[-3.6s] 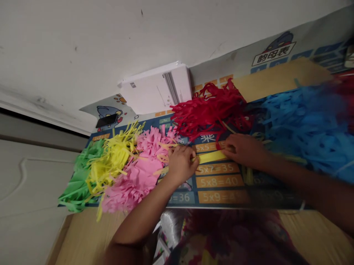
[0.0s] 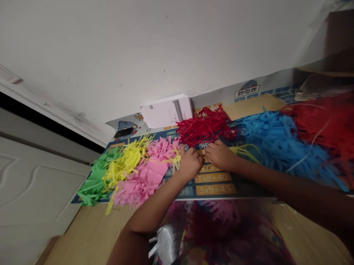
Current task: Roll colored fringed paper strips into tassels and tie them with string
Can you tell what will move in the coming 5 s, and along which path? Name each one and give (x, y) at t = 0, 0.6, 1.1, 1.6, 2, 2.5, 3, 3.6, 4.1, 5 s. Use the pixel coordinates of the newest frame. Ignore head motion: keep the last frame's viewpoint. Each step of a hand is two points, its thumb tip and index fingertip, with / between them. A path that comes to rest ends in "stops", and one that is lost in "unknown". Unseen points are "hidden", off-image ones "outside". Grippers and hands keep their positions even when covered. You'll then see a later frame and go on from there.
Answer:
yellow fringed paper tassel: (204, 152) (206, 162) (205, 154) (227, 213) (229, 238) (217, 214) (214, 192) (207, 205) (203, 201) (207, 197)
left hand: (202, 158)/(201, 161) (197, 161)/(196, 163) (205, 163)/(204, 162) (206, 195)/(213, 194) (216, 194)/(221, 195) (222, 192)/(225, 194) (215, 177)/(216, 182) (215, 175)/(216, 179) (210, 172)/(210, 175) (212, 175)/(214, 177)
right hand: (207, 157)/(210, 158) (215, 157)/(218, 159) (207, 158)/(210, 161) (212, 199)/(217, 202) (220, 201)/(224, 205) (224, 189)/(232, 192) (229, 149)/(229, 154) (225, 135)/(229, 133) (250, 134)/(250, 134) (220, 175)/(220, 177)

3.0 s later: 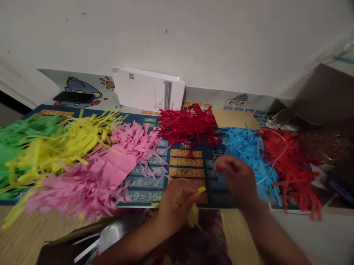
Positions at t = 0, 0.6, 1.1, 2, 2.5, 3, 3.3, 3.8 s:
yellow fringed paper tassel: (193, 211) (181, 226) (178, 220) (181, 212) (184, 214) (182, 214) (183, 214) (202, 207)
left hand: (197, 191)/(196, 196) (200, 191)/(196, 191) (195, 188)/(190, 186) (192, 186)/(194, 188) (200, 198)/(198, 196) (202, 211)/(200, 203) (201, 204)/(201, 201) (201, 205)/(207, 208)
right hand: (216, 159)/(213, 164) (208, 139)/(212, 139) (231, 145)/(231, 145) (201, 187)/(198, 188) (201, 194)/(200, 194) (199, 202)/(200, 200) (203, 202)/(205, 204) (207, 202)/(207, 205)

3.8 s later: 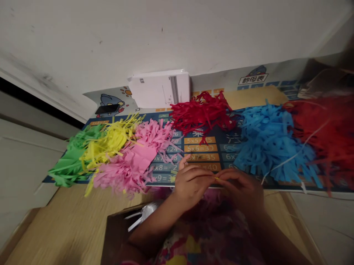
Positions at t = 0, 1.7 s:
yellow fringed paper tassel: (213, 182) (197, 187)
long white string: (305, 143) (308, 136)
left hand: (211, 179)/(217, 182) (202, 170)/(202, 172)
right hand: (219, 178)/(219, 181) (311, 88)/(317, 91)

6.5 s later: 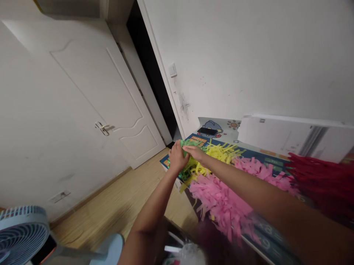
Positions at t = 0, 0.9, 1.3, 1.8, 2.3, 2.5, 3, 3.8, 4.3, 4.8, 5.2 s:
green fringed paper tassel: (185, 145) (183, 134) (220, 106) (314, 165) outside outside outside outside outside outside outside
left hand: (186, 153)/(181, 142) (175, 115)/(177, 112) (219, 97)/(217, 99) (325, 160)/(319, 162) outside outside outside (332, 243)/(330, 240) (336, 244)/(334, 238) outside (352, 261)/(352, 257)
right hand: (182, 146)/(179, 146) (193, 173)/(194, 174) (222, 171)/(217, 155) (281, 166)/(277, 147) unknown

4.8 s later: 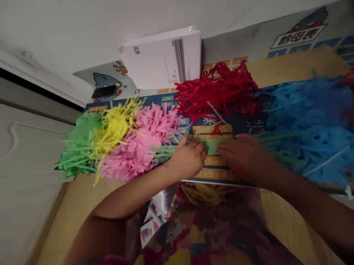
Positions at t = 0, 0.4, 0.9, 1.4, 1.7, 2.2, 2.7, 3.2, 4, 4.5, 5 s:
left hand: (205, 157)/(203, 154) (200, 150)/(201, 147) (196, 143)/(195, 145) (194, 141)/(191, 145) (199, 145)/(203, 143) (204, 143)/(204, 140) (195, 145)/(194, 146) (195, 142)/(193, 144) (205, 144)/(202, 145) (199, 146)/(199, 147) (202, 146)/(207, 146)
right hand: (228, 152)/(220, 152) (227, 146)/(219, 142) (224, 140)/(223, 144) (222, 138)/(225, 141) (224, 139)/(223, 139) (216, 139)/(217, 140) (226, 141)/(226, 143) (225, 138)/(228, 140) (218, 140)/(217, 144) (230, 142)/(231, 144) unknown

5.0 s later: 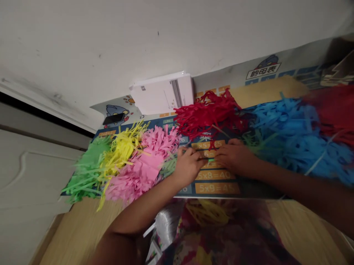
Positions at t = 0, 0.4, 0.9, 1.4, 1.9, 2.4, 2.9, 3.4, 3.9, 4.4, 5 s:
green fringed paper tassel: (211, 160) (213, 162) (236, 232) (221, 222) (214, 211) (212, 209) (217, 205) (217, 202) (213, 198) (222, 203) (237, 202)
left hand: (202, 162)/(206, 161) (210, 170)/(213, 168) (228, 203)/(230, 203) (230, 200)/(231, 198) (206, 176)/(208, 180) (212, 180)/(215, 182) (215, 185)/(218, 188) (217, 192)/(222, 186) (221, 191)/(221, 188) (222, 192)/(229, 195) (237, 189)/(243, 191)

